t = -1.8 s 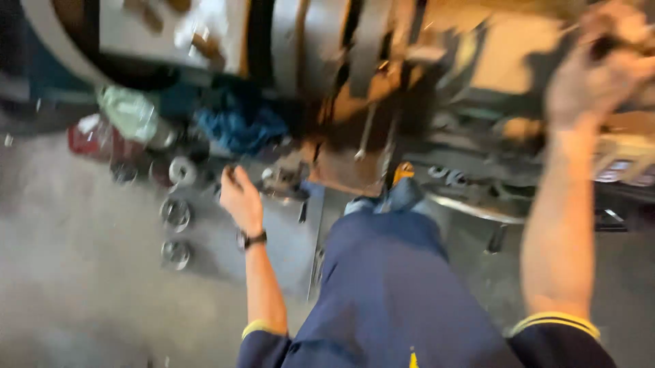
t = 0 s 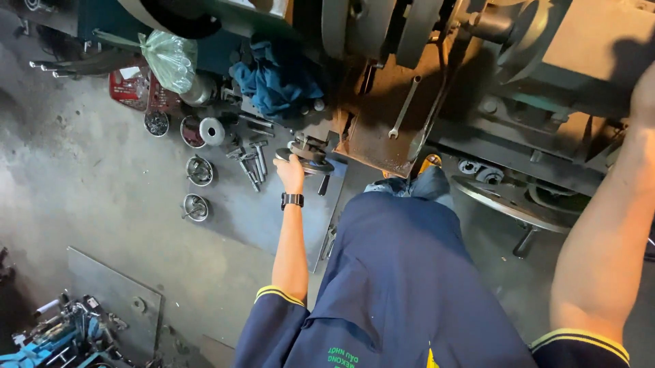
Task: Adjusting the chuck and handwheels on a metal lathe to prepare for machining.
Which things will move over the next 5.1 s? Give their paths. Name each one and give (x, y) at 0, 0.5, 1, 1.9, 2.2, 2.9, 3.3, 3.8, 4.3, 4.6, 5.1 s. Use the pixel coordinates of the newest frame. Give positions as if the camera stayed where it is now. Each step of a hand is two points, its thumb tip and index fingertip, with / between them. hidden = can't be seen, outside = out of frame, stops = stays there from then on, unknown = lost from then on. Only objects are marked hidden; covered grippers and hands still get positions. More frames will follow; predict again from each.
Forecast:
round steel lathe chuck: (368, 26) (368, 26) outside outside outside outside outside outside outside outside outside
small handwheel with crank handle: (305, 162) (307, 160) (320, 171) stops
left hand: (294, 157)/(278, 160) (291, 150)/(285, 160) outside (354, 16)/outside outside outside outside outside (349, 49)/(326, 25) (335, 82)/(330, 66) (349, 34)/(326, 1)

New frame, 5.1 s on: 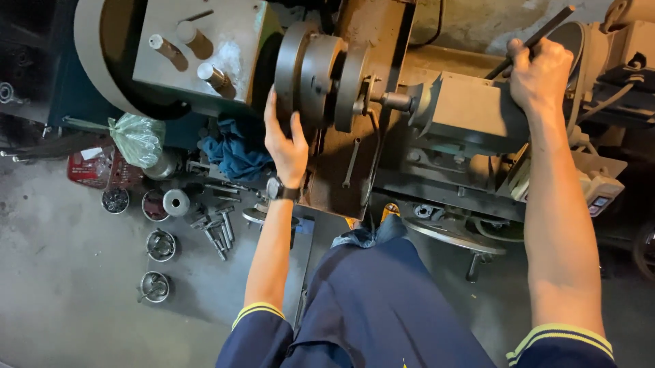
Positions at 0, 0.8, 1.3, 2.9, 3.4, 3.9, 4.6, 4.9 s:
round steel lathe chuck: (318, 80) (317, 84) (318, 81) (318, 109) (318, 109) (318, 109) (324, 87) (319, 85)
T-handle chuck key: (530, 43) (382, 23) (438, 21) hidden hidden (522, 66) (520, 61) (525, 56)
small handwheel with crank handle: (264, 218) (264, 218) (264, 218) (271, 224) (274, 222) (274, 222) (311, 231) (311, 231)
left hand: (293, 114)/(272, 94) (313, 24)/(295, 36) (311, 27)/(291, 26) (250, 214)/(254, 222) (261, 218)/(248, 220) (264, 201)/(234, 206) (311, 59)/(296, 46) (297, 179)/(292, 164)
right hand: (522, 44)/(524, 66) (374, 17)/(378, 25) (441, 17)/(443, 12) unknown

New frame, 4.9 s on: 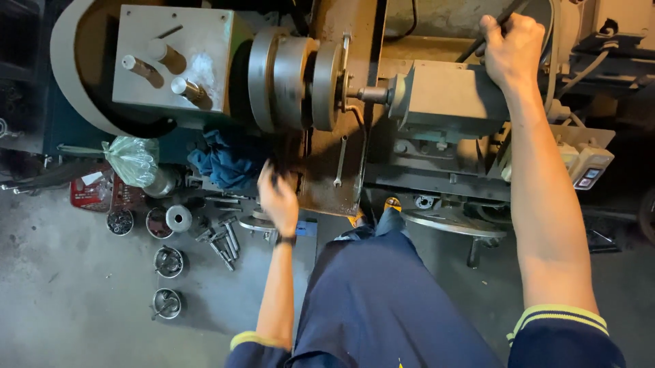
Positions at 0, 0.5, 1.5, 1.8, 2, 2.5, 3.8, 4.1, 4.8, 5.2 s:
T-handle chuck key: (493, 28) (486, 34) (486, 36) (489, 38) (489, 37) (489, 32) (372, 18) (347, 3) (451, 14) (503, 19)
small handwheel with crank handle: (262, 226) (268, 222) (275, 224) stops
left hand: (278, 179)/(271, 165) (259, 221)/(241, 226) (281, 60)/(261, 35) (276, 37)/(258, 30) (273, 109)/(250, 94) (275, 23)/(262, 6) (277, 25)/(265, 38) (278, 25)/(263, 36) (272, 37)/(253, 33) (284, 156)/(267, 143)
right hand: (485, 16)/(496, 42) (487, 15)/(500, 33) (486, 17)/(494, 37) (489, 18)/(499, 36) (494, 12)/(495, 20) (486, 16)/(499, 44) outside/(372, 4) (334, 10)/(341, 23) unknown

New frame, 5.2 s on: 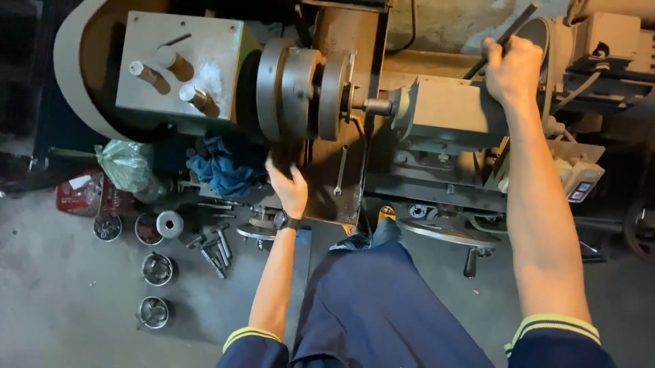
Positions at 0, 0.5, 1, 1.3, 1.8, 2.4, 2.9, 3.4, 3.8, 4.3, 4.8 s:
T-handle chuck key: (501, 41) (508, 41) (499, 43) (503, 35) (371, 13) (505, 48) (511, 46) (507, 51) (508, 50) (509, 49) (504, 46)
left hand: (289, 165)/(273, 151) (280, 81)/(263, 67) (274, 127)/(262, 113) (289, 40)/(279, 42) (290, 37)/(274, 52) (282, 135)/(260, 120) (288, 45)/(273, 33) (285, 143)/(264, 131) (275, 88)/(262, 72) (280, 121)/(256, 105) (288, 45)/(270, 41)
right hand: (489, 39)/(489, 58) (496, 34)/(512, 61) (490, 35)/(506, 63) (496, 29)/(492, 30) (367, 8)/(364, 14) (491, 49)/(496, 54) (501, 51)/(496, 54) (498, 51)/(495, 54) (498, 50)/(495, 54) (497, 51)/(496, 54) (499, 39)/(495, 44)

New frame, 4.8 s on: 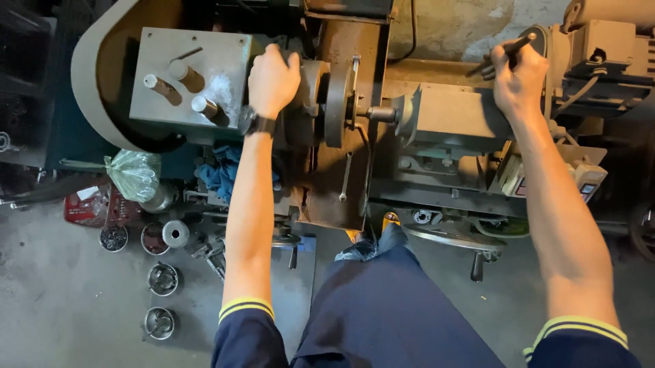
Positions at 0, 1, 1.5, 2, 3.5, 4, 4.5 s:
T-handle chuck key: (503, 54) (494, 36) (505, 54) (506, 53) (385, 33) (361, 40) (421, 46)
left hand: (293, 57)/(276, 52) (288, 84)/(273, 74) (287, 136)/(277, 123) (288, 109)/(266, 91) (297, 51)/(280, 64) (300, 50)/(283, 65) (292, 90)/(277, 77)
right hand: (497, 47)/(493, 52) (487, 31)/(483, 43) (501, 50)/(495, 58) (501, 46)/(505, 66) outside (357, 18)/(355, 21) unknown

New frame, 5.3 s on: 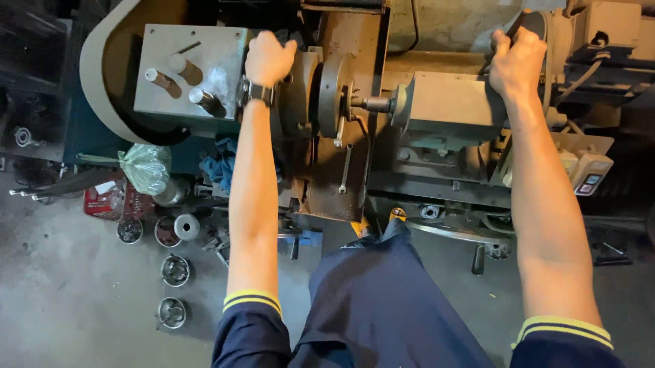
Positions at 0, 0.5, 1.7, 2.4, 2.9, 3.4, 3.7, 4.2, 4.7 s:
T-handle chuck key: (507, 38) (503, 39) (398, 29) (358, 22) (498, 36) (509, 35) stops
left hand: (292, 40)/(276, 46) (291, 152)/(272, 138) (288, 43)/(273, 54) (289, 40)/(277, 54) (288, 139)/(271, 127) (294, 36)/(278, 31) (281, 93)/(263, 77) (274, 107)/(261, 95) (280, 89)/(259, 71)
right hand: (503, 32)/(507, 52) (500, 29)/(504, 49) outside (361, 2)/outside (492, 31)/(494, 46) (505, 27)/(513, 49) (503, 28)/(503, 44) stops

